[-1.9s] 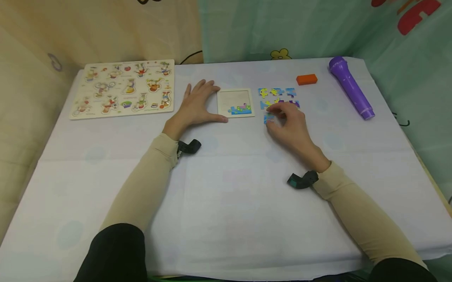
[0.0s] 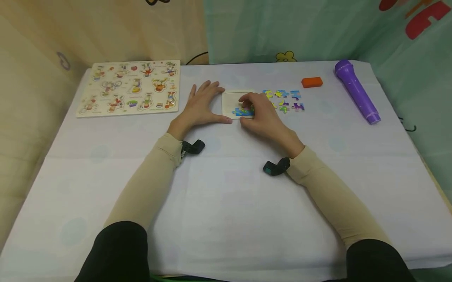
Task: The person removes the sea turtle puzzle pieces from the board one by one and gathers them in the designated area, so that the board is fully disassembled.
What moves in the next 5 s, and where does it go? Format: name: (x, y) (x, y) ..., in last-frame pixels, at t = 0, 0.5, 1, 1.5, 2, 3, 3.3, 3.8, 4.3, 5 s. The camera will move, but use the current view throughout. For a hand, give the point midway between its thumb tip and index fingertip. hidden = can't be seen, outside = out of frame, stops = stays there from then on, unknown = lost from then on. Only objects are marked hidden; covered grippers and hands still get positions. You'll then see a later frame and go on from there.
blue and green edge puzzle piece: (239, 112) (239, 112) (239, 112) (239, 112) (271, 110) (284, 119) stops
right hand: (240, 108) (239, 111) (237, 112) (242, 108) (275, 105) (290, 120) (291, 120) (291, 119) (293, 119) (288, 104)

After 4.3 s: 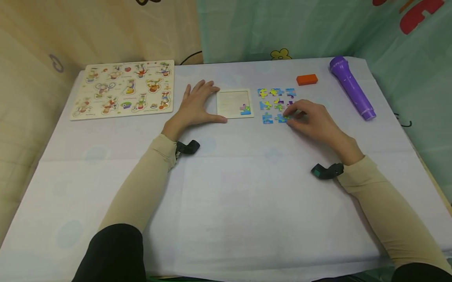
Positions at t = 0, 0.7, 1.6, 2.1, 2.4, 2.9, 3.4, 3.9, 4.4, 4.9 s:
right hand: (287, 118) (283, 102) (283, 103) (286, 107) (286, 116) (287, 116) (287, 117) (286, 117) (268, 107) (240, 108)

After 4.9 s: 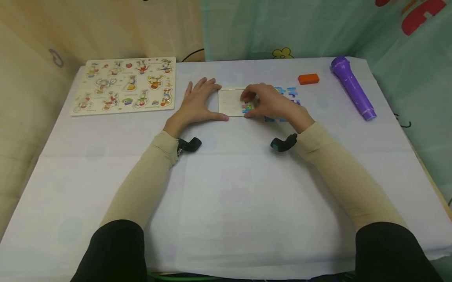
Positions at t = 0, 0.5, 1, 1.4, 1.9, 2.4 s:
pink and blue corner puzzle piece: (247, 107) (247, 107) (280, 104) (301, 116) stops
right hand: (242, 107) (243, 105) (275, 98) (301, 108) (300, 115) (300, 115)

